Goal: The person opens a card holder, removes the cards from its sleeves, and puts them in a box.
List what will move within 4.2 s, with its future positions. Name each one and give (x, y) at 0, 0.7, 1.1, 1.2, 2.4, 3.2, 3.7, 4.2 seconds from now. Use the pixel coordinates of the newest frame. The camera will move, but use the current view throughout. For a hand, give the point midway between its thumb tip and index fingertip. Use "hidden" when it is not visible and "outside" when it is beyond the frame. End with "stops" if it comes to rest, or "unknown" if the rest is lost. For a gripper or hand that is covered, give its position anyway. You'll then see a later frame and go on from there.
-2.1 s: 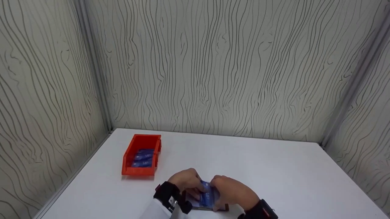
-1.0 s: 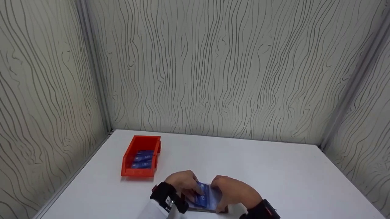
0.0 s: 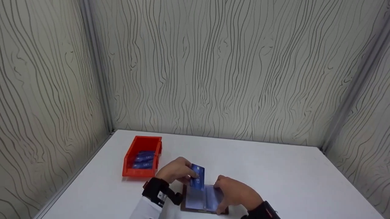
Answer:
blue card: (197, 177) (182, 157) (149, 133) (147, 132) hidden hidden hidden hidden
left hand: (201, 178) (184, 157) (155, 136) (153, 136) (153, 156) (164, 149) (205, 203) (203, 204)

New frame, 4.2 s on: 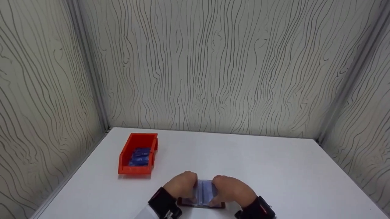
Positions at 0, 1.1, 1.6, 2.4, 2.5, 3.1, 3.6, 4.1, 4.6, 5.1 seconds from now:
left hand: (199, 199) (198, 199) (194, 197) (189, 190) (190, 190) (195, 185) (198, 192) (201, 195) (205, 196) (205, 195)
right hand: (217, 202) (218, 194) (215, 184) (201, 204) (201, 204) (200, 204) (203, 201) (218, 201) (217, 202) (214, 201)

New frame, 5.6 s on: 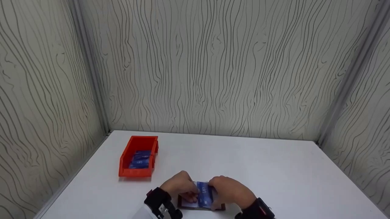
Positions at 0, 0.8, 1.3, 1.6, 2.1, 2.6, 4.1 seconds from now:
blue card: (205, 194) (204, 194) (203, 194) (202, 194) (202, 194) (199, 194) (161, 165)
left hand: (203, 197) (204, 194) (204, 194) (204, 195) (204, 195) (202, 193) (168, 166)

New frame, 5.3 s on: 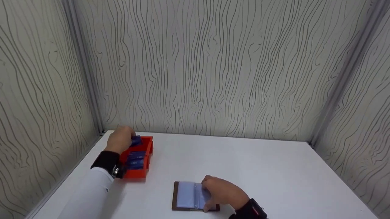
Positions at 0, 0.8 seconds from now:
left hand: (138, 145) (146, 154)

